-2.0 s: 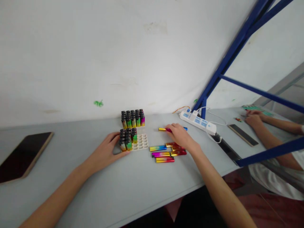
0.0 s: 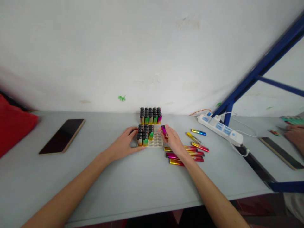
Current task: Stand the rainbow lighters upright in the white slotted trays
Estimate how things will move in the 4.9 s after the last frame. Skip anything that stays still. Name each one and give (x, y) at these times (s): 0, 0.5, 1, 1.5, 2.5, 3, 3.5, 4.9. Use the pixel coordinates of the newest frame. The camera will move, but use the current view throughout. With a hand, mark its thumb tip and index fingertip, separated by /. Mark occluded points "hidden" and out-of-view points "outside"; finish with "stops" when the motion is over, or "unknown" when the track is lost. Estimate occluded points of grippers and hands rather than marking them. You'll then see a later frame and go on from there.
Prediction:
purple and gold lighter: (158, 136) (154, 137) (150, 138) (151, 137) (151, 137) (151, 137) (151, 137) hidden
red and gold lighter: (200, 147) (200, 147) (200, 147) (200, 147) (201, 145) (203, 137) (163, 123) (152, 141)

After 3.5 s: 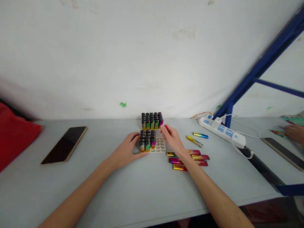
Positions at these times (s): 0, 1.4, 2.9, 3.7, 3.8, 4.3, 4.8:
red and gold lighter: (166, 129) (155, 147) (152, 148) stops
red and gold lighter: hidden hidden (178, 131) (170, 129) (170, 129) (166, 133) (161, 133)
right hand: (159, 123)/(162, 133) (151, 146)/(155, 148) (173, 131)/(176, 131) (164, 122)/(168, 132) (164, 120)/(169, 134) (165, 121)/(162, 138) (158, 130)/(159, 131)

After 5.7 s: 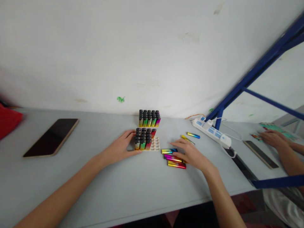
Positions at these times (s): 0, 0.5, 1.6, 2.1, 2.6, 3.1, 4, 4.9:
silver and gold lighter: (187, 139) (187, 139) (190, 133) (167, 130) (165, 137) (161, 138) (155, 135) (154, 136)
right hand: (173, 151)/(169, 146) (185, 147)/(182, 144) (190, 125)/(188, 128) (161, 126)/(164, 136) (157, 135)/(165, 143) (157, 135)/(161, 142) (152, 137)/(155, 139) (190, 131)/(191, 132)

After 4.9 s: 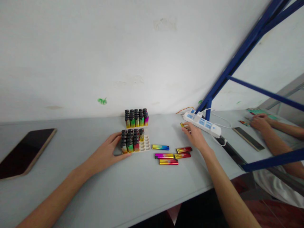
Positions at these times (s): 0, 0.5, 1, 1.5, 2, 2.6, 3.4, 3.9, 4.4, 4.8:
blue and gold lighter: (186, 126) (157, 125) (158, 130) (156, 133) (147, 139) (142, 139) stops
red and gold lighter: (184, 149) (184, 149) (184, 149) (184, 149) (184, 149) (184, 149) (175, 130) (154, 125) (156, 135) (155, 133)
right hand: (180, 127)/(181, 127) (152, 122)/(157, 127) (150, 125)/(157, 137) (146, 131)/(153, 140) (146, 136)/(147, 139) (162, 136)/(163, 138) (171, 130)/(172, 129) (151, 122)/(152, 128) (152, 126)/(156, 139) (152, 125)/(149, 134)

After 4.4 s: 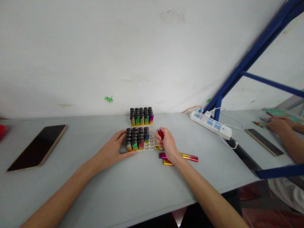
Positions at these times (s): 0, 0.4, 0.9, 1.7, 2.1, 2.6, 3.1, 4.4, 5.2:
red and gold lighter: (161, 134) (160, 132) (150, 140) (147, 141) stops
blue and gold lighter: (164, 147) (164, 147) (164, 147) (164, 147) (164, 147) (163, 145) (162, 146) (160, 132) (157, 135)
right hand: (156, 125)/(160, 138) (156, 124)/(153, 133) (147, 139)/(148, 140) (168, 156)/(167, 155) (161, 158)/(160, 156) (161, 147)/(158, 145) (170, 153)/(166, 151) (156, 124)/(158, 133) (152, 132)/(155, 140)

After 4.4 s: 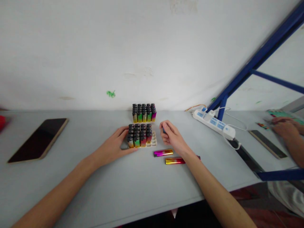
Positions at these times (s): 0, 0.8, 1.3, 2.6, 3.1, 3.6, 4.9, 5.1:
white slotted tray: (143, 141) (142, 140) (143, 140) (141, 140) (137, 142) (137, 144) (141, 143) (142, 142)
blue and gold lighter: (164, 129) (161, 132) (151, 142) (145, 145) stops
red and gold lighter: (197, 158) (197, 158) (197, 158) (190, 155) (176, 127) (165, 127) (156, 132) (155, 132)
left hand: (137, 149)/(135, 132) (138, 148)/(136, 131) (139, 148)/(136, 132) (137, 146)/(134, 131) (131, 149)/(132, 134) (131, 150)/(131, 135) (136, 151)/(135, 134) (137, 151)/(135, 133)
right hand: (159, 121)/(160, 130) (155, 129)/(157, 137) (149, 139)/(156, 146) (187, 156)/(186, 155) (174, 123)/(172, 121) (155, 122)/(163, 134) (152, 133)/(158, 138) (151, 135)/(156, 137)

